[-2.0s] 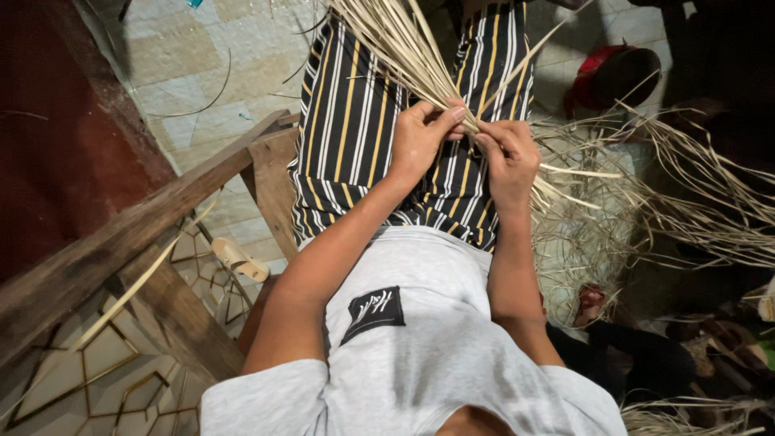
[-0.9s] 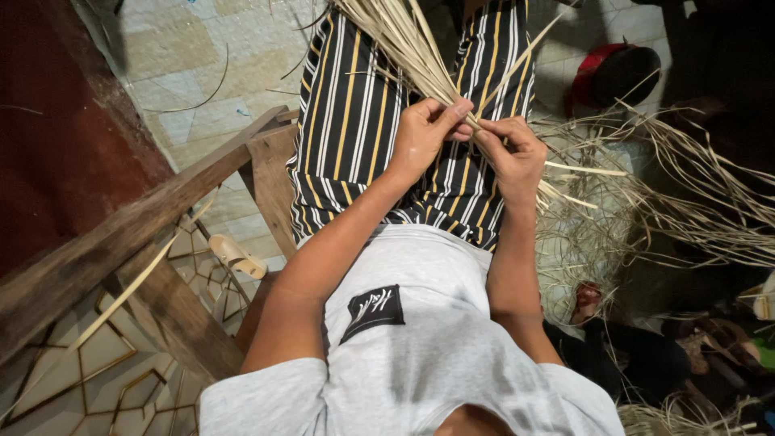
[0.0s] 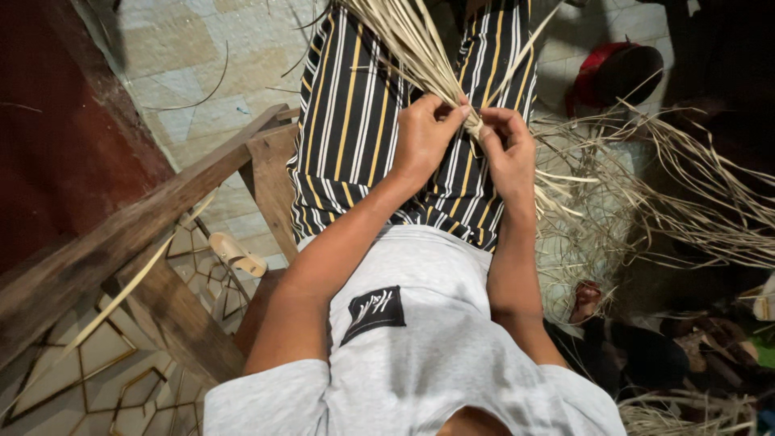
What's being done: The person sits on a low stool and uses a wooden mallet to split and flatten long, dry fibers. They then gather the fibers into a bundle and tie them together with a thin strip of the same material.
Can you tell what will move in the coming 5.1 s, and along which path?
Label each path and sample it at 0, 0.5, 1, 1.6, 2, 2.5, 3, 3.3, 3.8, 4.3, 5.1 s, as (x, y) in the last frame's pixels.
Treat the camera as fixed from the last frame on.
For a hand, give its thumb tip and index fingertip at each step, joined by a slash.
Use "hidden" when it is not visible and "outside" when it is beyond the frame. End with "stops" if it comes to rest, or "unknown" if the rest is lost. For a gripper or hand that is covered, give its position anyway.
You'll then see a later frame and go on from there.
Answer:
tied bundle of dry fibers: (436, 73) (442, 77) (441, 79) (443, 85) (446, 87) (448, 85) (446, 84) (446, 85) (440, 88) stops
left hand: (472, 107)/(467, 100) (475, 116)/(467, 111) (475, 116)/(460, 117) (473, 114)/(459, 115) (468, 115)/(462, 113) stops
right hand: (478, 127)/(481, 108) (477, 122)/(482, 107) (477, 139)/(476, 122) (470, 136)/(482, 129) (474, 130)/(480, 130) (475, 128)/(479, 127) stops

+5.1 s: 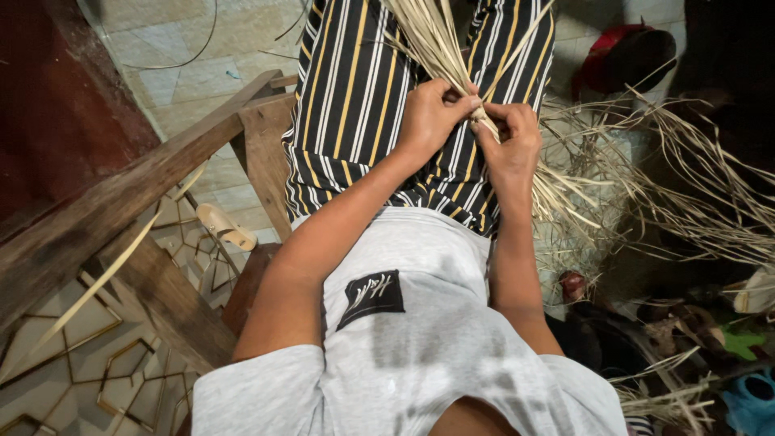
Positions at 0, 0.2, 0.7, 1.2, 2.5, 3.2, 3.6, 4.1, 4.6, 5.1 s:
tied bundle of dry fibers: (451, 68) (451, 71) (461, 75) (463, 76) (476, 80) (476, 76) (472, 73) (471, 70) (473, 76) (475, 75)
left hand: (478, 100)/(476, 92) (474, 100)/(473, 93) (478, 93)/(474, 99) (484, 102)/(480, 102) (491, 89)/(478, 98) (488, 88)/(476, 98) stops
right hand: (477, 122)/(485, 110) (483, 128)/(490, 112) (495, 136)/(506, 131) (491, 139)/(502, 132) (522, 162)/(524, 161) (566, 222)/(570, 215) (530, 108)/(529, 103) (487, 74)/(494, 77) (493, 81)/(500, 77) (478, 124)/(498, 132)

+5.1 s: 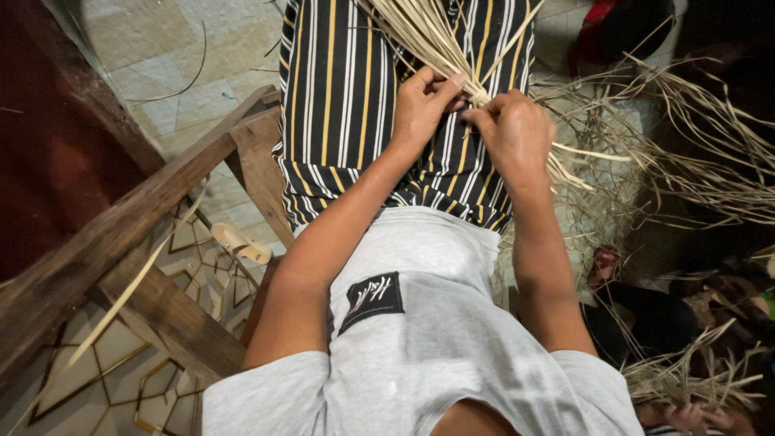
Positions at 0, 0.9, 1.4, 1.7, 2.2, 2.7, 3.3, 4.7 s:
left hand: (462, 79)/(460, 80) (458, 86)/(448, 88) (455, 45)/(454, 36) (483, 57)/(452, 50) (463, 33)/(452, 40) (461, 49)/(452, 56) (460, 63)/(457, 61) (463, 75)/(458, 76)
right hand: (463, 114)/(484, 119) (494, 117)/(493, 119) (494, 123)/(495, 132) (484, 113)/(488, 120) (487, 114)/(487, 120) (487, 112)/(496, 113) (494, 100)/(496, 97) (487, 101)/(495, 94)

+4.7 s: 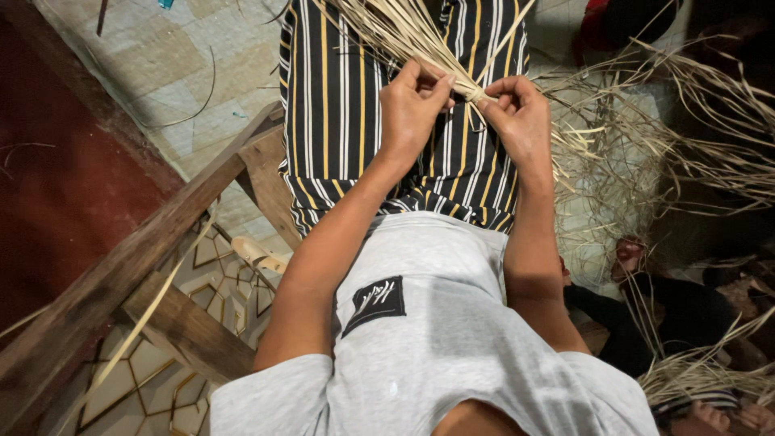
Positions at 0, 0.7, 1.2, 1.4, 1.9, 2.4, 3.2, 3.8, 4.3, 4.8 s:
tied bundle of dry fibers: (441, 63) (445, 64) (453, 63) (448, 65) (432, 54) (425, 45) outside outside outside outside
left hand: (452, 81)/(448, 82) (469, 93)/(463, 93) (474, 89)/(471, 91) (459, 88)/(458, 88) (461, 86)/(453, 87) (459, 87)/(453, 86) outside outside outside outside
right hand: (480, 103)/(488, 96) (484, 104)/(489, 94) (488, 106)/(495, 105) (507, 125)/(512, 126) (571, 184)/(576, 182) (527, 127)/(552, 104) (554, 70)/(569, 46) outside outside outside

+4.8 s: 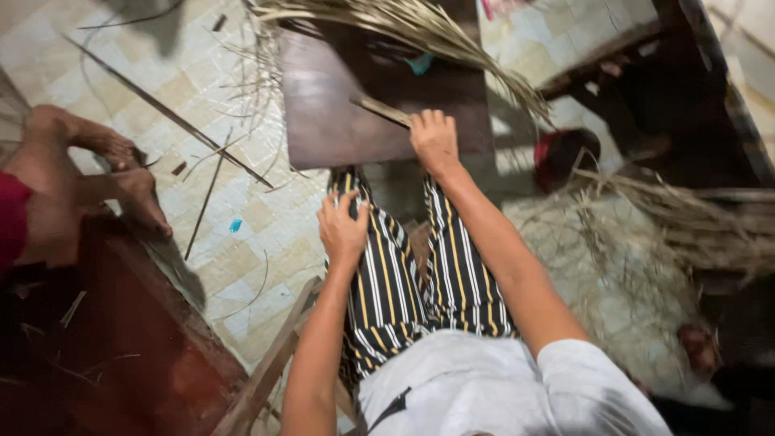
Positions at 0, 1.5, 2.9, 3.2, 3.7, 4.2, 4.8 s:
flat wooden stick tool: (390, 113) (538, 252) (588, 203) (670, 219) (651, 305) (638, 387) (616, 217)
left hand: (365, 205)/(357, 194) (422, 242)/(422, 220) (421, 240)/(423, 223) (420, 243)/(423, 220) (418, 241)/(422, 220) (426, 238)/(430, 212) (425, 236)/(427, 214)
right hand: (413, 126)/(415, 120) (529, 269)/(531, 268) (589, 222)/(583, 233) (687, 246)/(680, 239) (646, 315)/(659, 321) (616, 379)/(616, 397) (599, 239)/(606, 234)

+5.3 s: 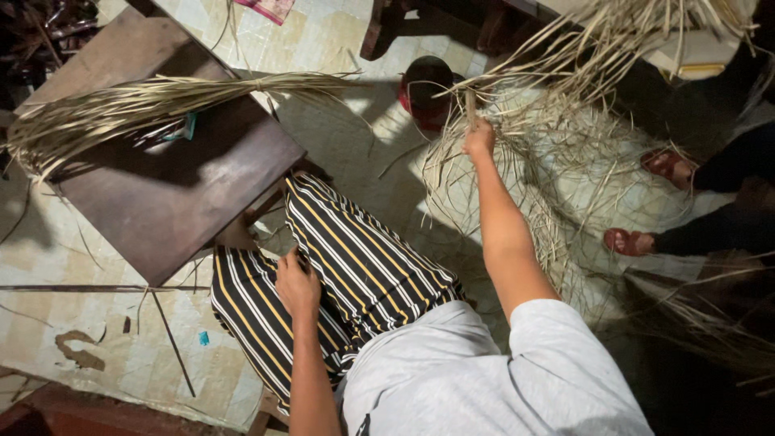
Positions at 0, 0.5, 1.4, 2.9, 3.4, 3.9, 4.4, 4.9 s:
flat wooden stick tool: (471, 111) (452, 92) (485, 180) (562, 6) outside (447, 131) (300, 275) (296, 290)
few long dry fiber strands: (521, 67) (454, 68) (482, 140) (441, 168) (340, 223) (238, 279) (215, 304) (223, 318)
left hand: (308, 263)/(297, 247) (301, 264)/(287, 247) (426, 213)/(427, 219) (346, 274)/(361, 275) unknown
right hand: (468, 127)/(472, 118) (458, 123)/(461, 113) (468, 191)/(477, 184) (571, 44)/(578, 10) (587, 35)/(596, 10) (443, 189)/(434, 187) (316, 310)/(326, 303) (303, 314)/(315, 313)

